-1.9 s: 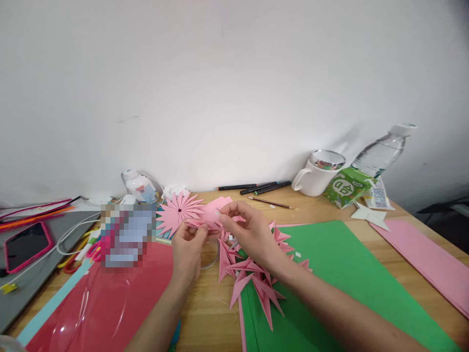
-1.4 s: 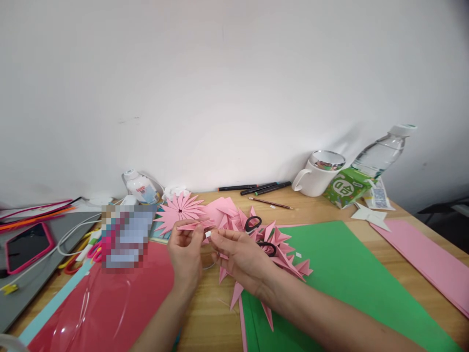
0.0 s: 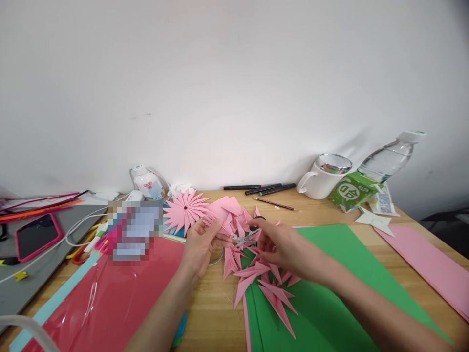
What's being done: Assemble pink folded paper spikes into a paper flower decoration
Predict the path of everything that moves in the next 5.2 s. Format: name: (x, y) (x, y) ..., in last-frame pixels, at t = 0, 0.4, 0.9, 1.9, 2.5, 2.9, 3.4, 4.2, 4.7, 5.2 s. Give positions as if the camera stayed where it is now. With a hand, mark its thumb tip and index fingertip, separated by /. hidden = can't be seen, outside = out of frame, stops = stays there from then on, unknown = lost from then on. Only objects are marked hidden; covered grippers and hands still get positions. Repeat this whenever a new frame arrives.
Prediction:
partly assembled pink paper flower: (213, 229) (215, 222) (216, 218) (222, 224) (219, 222) stops
pink folded paper spike: (258, 250) (256, 196) (240, 212) (244, 228) (234, 228) (229, 227) stops
left hand: (226, 221)/(219, 225) (226, 220)/(220, 226) (227, 221)/(219, 227) (234, 227)/(223, 229) (230, 226)/(226, 231) (230, 225)/(224, 230) (230, 225)/(228, 229) (231, 226)/(229, 230) (230, 225)/(226, 228) (232, 227)/(228, 231)
right hand: (266, 251)/(247, 227) (250, 196)/(250, 172) (243, 205)/(238, 186) (255, 225)/(232, 198) (235, 223)/(228, 201) (231, 221)/(226, 200) (235, 222)/(231, 194) (232, 227)/(231, 198) (229, 225)/(228, 200) (229, 231)/(231, 209)

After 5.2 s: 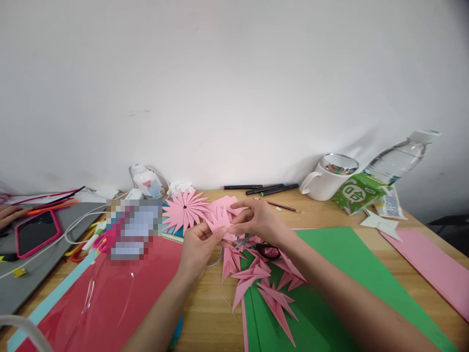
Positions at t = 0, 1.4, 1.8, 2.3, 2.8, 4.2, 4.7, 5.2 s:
pink folded paper spike: (229, 226) (226, 224) (227, 226) (229, 223) (227, 220) (229, 215) (228, 211) (233, 213)
left hand: (231, 228)/(227, 233) (225, 223)/(222, 229) (227, 228)/(222, 239) (228, 228)/(224, 235) (230, 229)/(227, 225) (226, 227)/(224, 231) (226, 225)/(224, 226) (229, 228)/(227, 219)
right hand: (228, 232)/(230, 210) (224, 229)/(226, 207) (228, 240)/(227, 214) (228, 237)/(226, 206) (226, 229)/(227, 201) (223, 240)/(224, 208) (221, 236)/(227, 202) (229, 218)/(226, 199)

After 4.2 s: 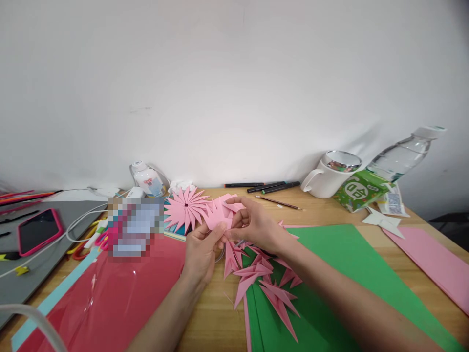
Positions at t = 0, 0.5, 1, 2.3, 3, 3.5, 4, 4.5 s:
left hand: (228, 224)/(226, 228) (228, 223)/(226, 223) (231, 226)/(229, 217) (227, 223)/(223, 218) (225, 223)/(221, 218) (227, 224)/(222, 219) (230, 224)/(223, 222) (236, 228)/(220, 237)
right hand: (225, 237)/(226, 206) (223, 234)/(228, 200) (231, 216)/(228, 196) (228, 212)/(226, 215) (225, 217)/(229, 219) (223, 217)/(225, 219) (222, 222)/(225, 224) (233, 215)/(231, 223)

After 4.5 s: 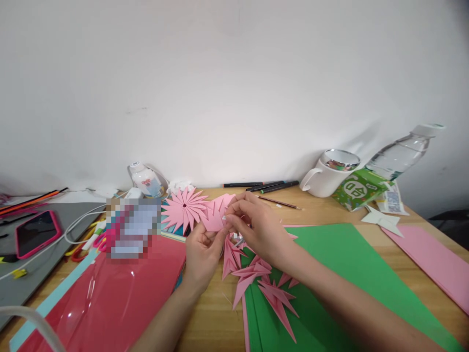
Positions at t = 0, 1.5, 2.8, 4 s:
left hand: (233, 229)/(218, 238) (228, 229)/(222, 225) (228, 229)/(221, 228) (227, 230)/(221, 230)
right hand: (231, 216)/(228, 224) (228, 219)/(225, 232) (223, 225)/(217, 231) (220, 227)/(222, 204)

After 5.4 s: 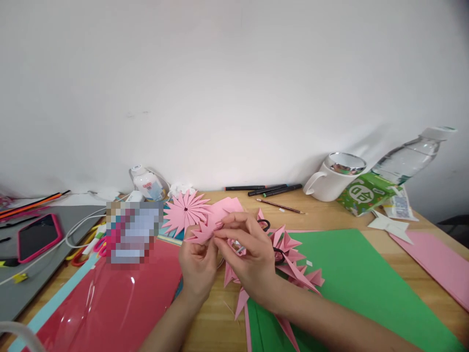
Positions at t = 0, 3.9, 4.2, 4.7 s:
partly assembled pink paper flower: (207, 231) (205, 255) stops
left hand: (222, 234)/(213, 238) (221, 255)/(214, 231) (221, 255)/(212, 232) (219, 251)/(213, 228)
right hand: (221, 239)/(214, 237) (221, 257)/(213, 257) stops

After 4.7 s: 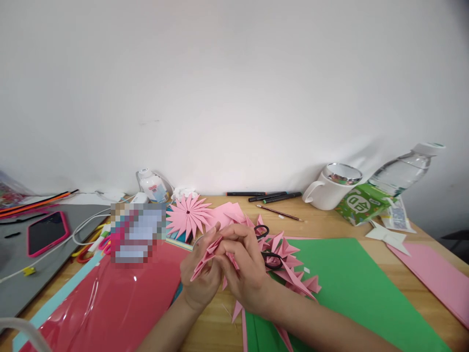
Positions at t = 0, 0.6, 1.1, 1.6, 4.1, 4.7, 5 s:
partly assembled pink paper flower: (208, 254) (207, 256) (206, 256) (208, 256) (214, 232) (216, 231) (217, 230)
left hand: (220, 252)/(215, 229) (218, 247)/(220, 232) (215, 246)/(219, 230) (217, 246)/(221, 230) (235, 239)/(232, 236) (237, 241)/(234, 237) (238, 241)/(235, 225)
right hand: (223, 254)/(216, 255) (220, 250)/(214, 256) (227, 250)/(220, 261) (228, 247)/(224, 261) (222, 235)/(217, 242) (218, 235)/(223, 236) (220, 236)/(225, 234)

